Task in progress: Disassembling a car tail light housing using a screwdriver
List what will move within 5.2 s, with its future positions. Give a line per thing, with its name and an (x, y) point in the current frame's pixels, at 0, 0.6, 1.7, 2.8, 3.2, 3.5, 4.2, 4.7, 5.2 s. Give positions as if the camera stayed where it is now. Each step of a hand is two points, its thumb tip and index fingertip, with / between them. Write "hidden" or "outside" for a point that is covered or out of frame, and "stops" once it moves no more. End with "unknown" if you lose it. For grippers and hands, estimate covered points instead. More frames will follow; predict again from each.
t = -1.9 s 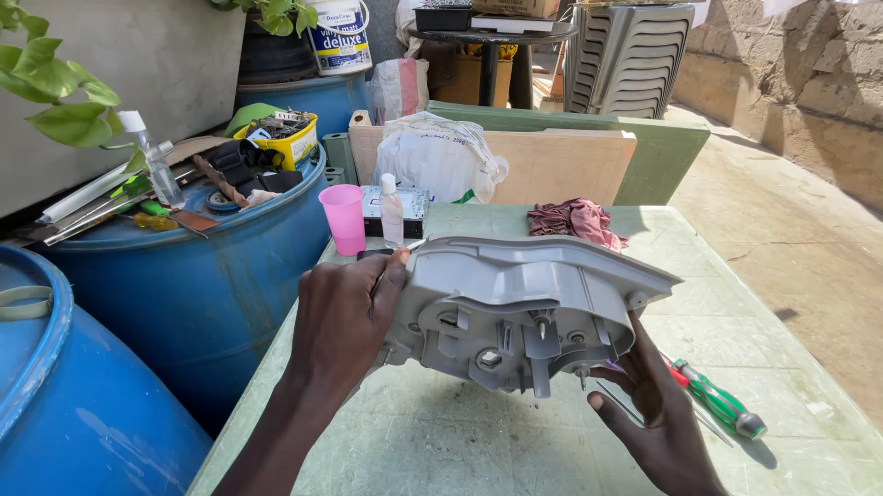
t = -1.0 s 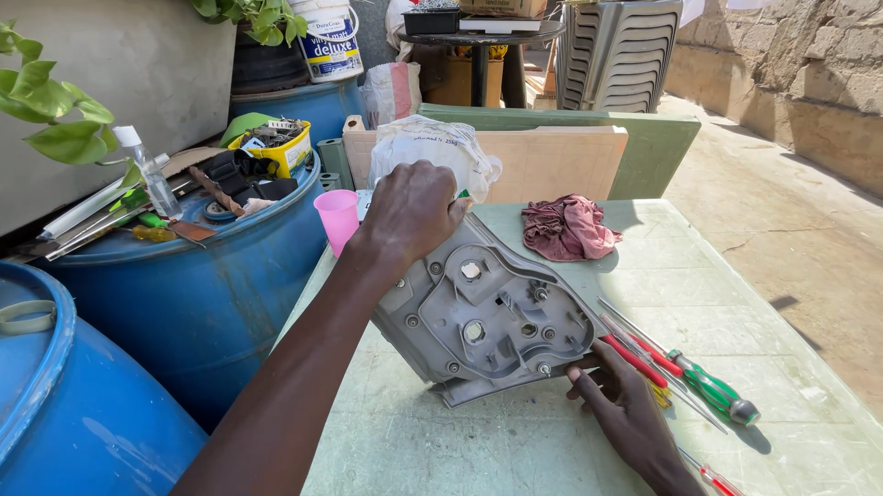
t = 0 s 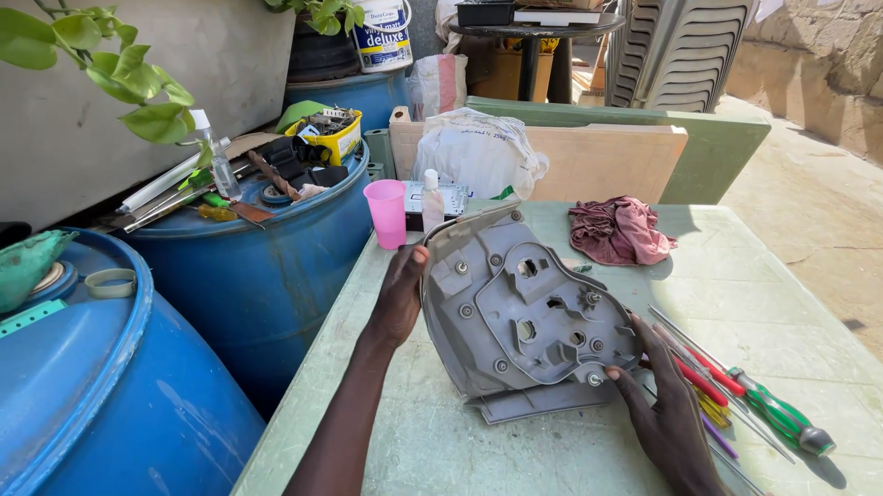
gray tail light housing: (524, 317) (524, 310) (513, 311) (518, 320) (516, 319) (517, 319) (516, 315) (513, 314) (505, 317)
green and black screwdriver: (770, 408) (770, 408) (774, 406) (706, 291) (585, 296) (572, 297) (561, 292) (563, 285) (517, 292)
small metal screw: (501, 365) (500, 358) (501, 362) (482, 370) (478, 372) (476, 371) (477, 367) stops
left hand: (420, 253)/(428, 259) (470, 314)/(463, 291) (465, 320)/(452, 287) (464, 322)/(449, 289) (466, 325)/(451, 290) (465, 322)/(451, 289) stops
right hand: (610, 371)/(633, 314) (613, 368)/(633, 313) (807, 443)/(801, 430) (746, 306)/(748, 263) (587, 317)/(597, 275) (572, 311)/(581, 279) (557, 305)/(566, 274) (557, 293)/(570, 260) (478, 286)/(544, 275)

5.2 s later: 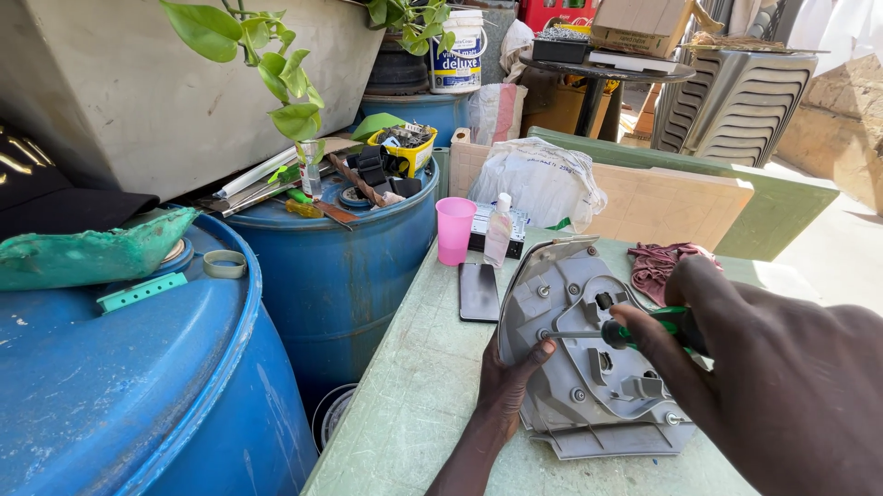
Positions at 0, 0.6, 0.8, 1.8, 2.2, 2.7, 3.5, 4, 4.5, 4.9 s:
gray tail light housing: (593, 350) (599, 350) (599, 351) (594, 376) (600, 385) (603, 392) (604, 401) (619, 406) (614, 406) (606, 400)
green and black screwdriver: (655, 328) (645, 307) (631, 304) (616, 269) (600, 278) (575, 274) (558, 264) (525, 253) (599, 254) (672, 257)
small metal screw: (544, 335) (541, 329) (541, 330) (530, 359) (530, 366) (531, 377) (528, 367) (524, 374) (522, 365) (520, 359)
small metal screw: (577, 394) (576, 389) (575, 387) (585, 404) (596, 414) stops
left hand: (552, 344)/(533, 314) (549, 341)/(530, 315) (546, 340)/(528, 314) (545, 364)/(512, 344) (538, 377)/(502, 355) (534, 392)/(463, 319) (553, 342)/(550, 346) (552, 341)/(549, 341) (544, 371)/(546, 358) (540, 372)/(541, 359)
right hand: (620, 317)/(687, 315) (617, 336)/(643, 273) (619, 321)/(642, 287) (607, 265)/(609, 240) (575, 242)/(608, 245) (544, 230)/(591, 233) (548, 281)/(550, 235) (535, 288)/(522, 279) (565, 295)/(545, 283) (618, 289)/(594, 275)

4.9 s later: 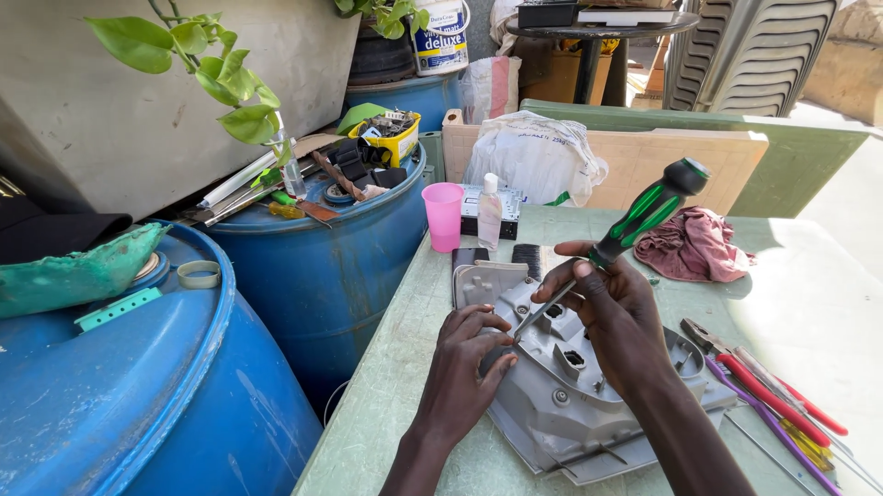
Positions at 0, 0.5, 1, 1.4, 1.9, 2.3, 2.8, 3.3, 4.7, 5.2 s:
green and black screwdriver: (635, 225) (633, 221) (517, 312) (663, 251) (671, 240) (745, 193) (623, 236) (614, 251) (611, 282) (628, 266)
small metal screw: (512, 340) hidden hidden hidden (670, 309) hidden hidden hidden hidden hidden
left hand: (516, 355)/(517, 341) (505, 332)/(502, 339) (519, 329)/(536, 359) (564, 369)/(563, 350) (573, 384)/(565, 361) (550, 389)/(563, 381) (564, 401)/(570, 382) (566, 402)/(567, 385) (585, 394)/(579, 389) (573, 387)/(581, 389)
right hand: (579, 264)/(558, 251) (583, 261)/(570, 265) (518, 351)/(527, 360) (682, 285)/(686, 283) (675, 272)/(683, 274) (719, 210)/(700, 188) (604, 250)/(589, 229) (571, 265)/(593, 256) (595, 187)/(612, 211) (648, 170)/(629, 192)

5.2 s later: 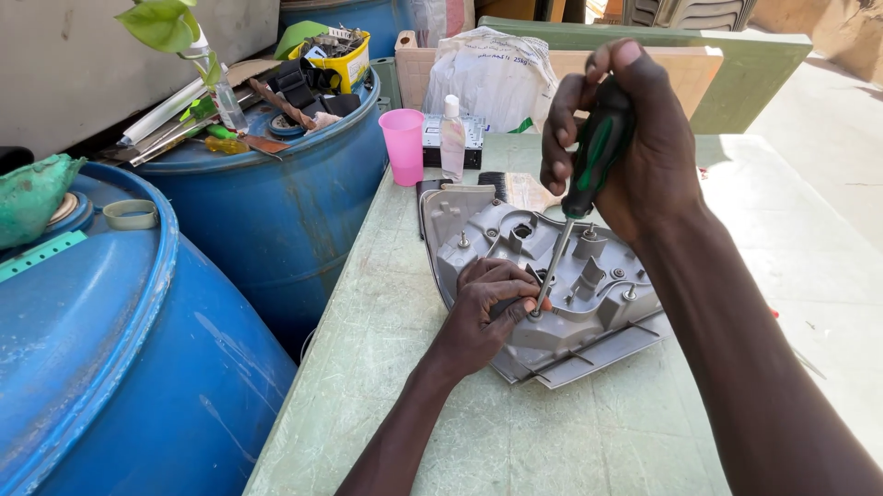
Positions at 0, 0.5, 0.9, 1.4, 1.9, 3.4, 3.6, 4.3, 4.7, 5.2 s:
green and black screwdriver: (593, 163) (585, 164) (561, 165) (532, 161) (541, 164) (568, 161) (555, 159) (536, 154) (556, 160) (624, 144)
left hand: (538, 303)/(546, 304) (543, 297)/(558, 287) (551, 298)/(532, 302) (545, 299)/(553, 288) (548, 295)/(544, 296) (546, 292)/(550, 291) (549, 296)/(536, 294) (555, 295)/(534, 295) (542, 292)/(540, 288) (533, 313)/(540, 297)
right hand: (616, 48)/(595, 79) (658, 8)/(556, 89) (607, 30)/(537, 107) (567, 36)/(501, 98) (594, 58)/(541, 101) (585, 151)/(532, 123) (548, 160)/(544, 142) (532, 170)/(522, 152) (596, 145)/(509, 141) (580, 146)/(560, 151)

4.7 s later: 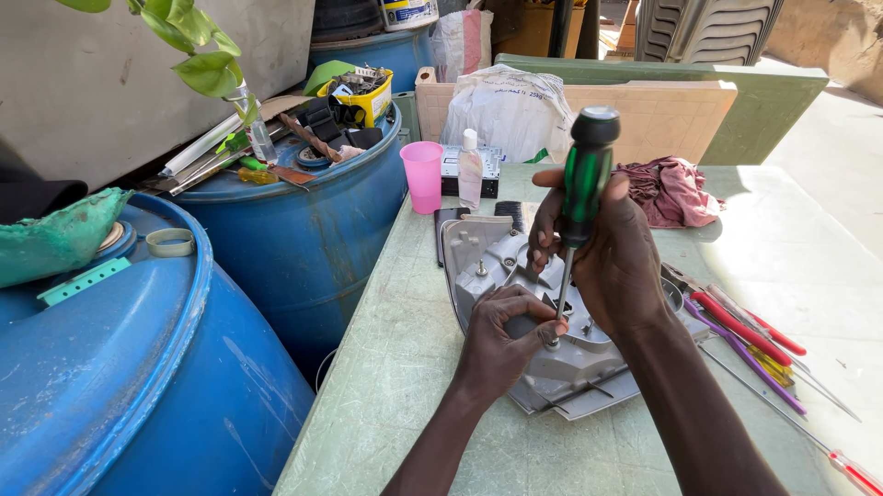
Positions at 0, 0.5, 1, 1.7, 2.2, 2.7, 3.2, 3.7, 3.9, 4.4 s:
green and black screwdriver: (582, 193) (647, 178) (673, 170) (602, 296) (619, 299) (618, 300) stops
small metal screw: (553, 342) (555, 338) (554, 333) (558, 325) (561, 319) (562, 321) stops
left hand: (567, 318)/(565, 315) (558, 339)/(565, 324) (564, 342)/(559, 330) (553, 308)/(560, 307) (564, 320)/(573, 305) stops
right hand: (621, 180)/(536, 175) (604, 180)/(585, 184) (627, 171)/(612, 186) (559, 317)/(563, 314) (572, 320)/(571, 315) (572, 322)/(562, 319) (572, 323)/(572, 330) (570, 325)/(573, 330) (568, 326)/(573, 334) (573, 325)/(574, 323)

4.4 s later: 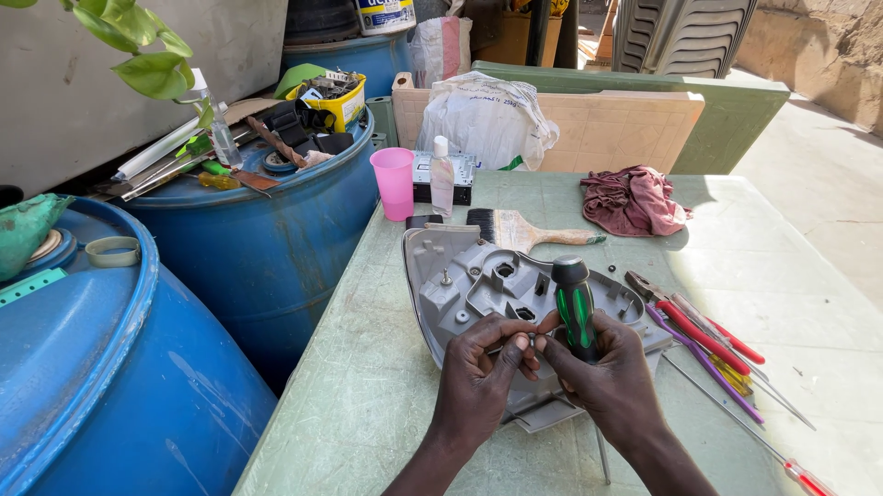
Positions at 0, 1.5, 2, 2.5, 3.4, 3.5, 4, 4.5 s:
green and black screwdriver: (577, 316) (569, 319) (569, 318) (568, 321) (631, 232) (637, 215) (769, 146) (675, 177)
small metal screw: (533, 338) (531, 333) (532, 336) (530, 336) (613, 264) stops
left hand: (530, 335)/(543, 334) (526, 331)/(533, 329) (527, 333)/(535, 335) (528, 328)/(530, 334) (530, 340)/(528, 304) (529, 340)/(527, 304) (555, 330)/(561, 290) (613, 261)/(631, 245)
right hand: (537, 338)/(539, 336) (539, 333)/(533, 337) (537, 337)/(538, 347) (534, 336)/(529, 336) (622, 254)/(639, 252) (624, 234)/(636, 248) (813, 81)/(745, 92) (715, 125)/(660, 120)

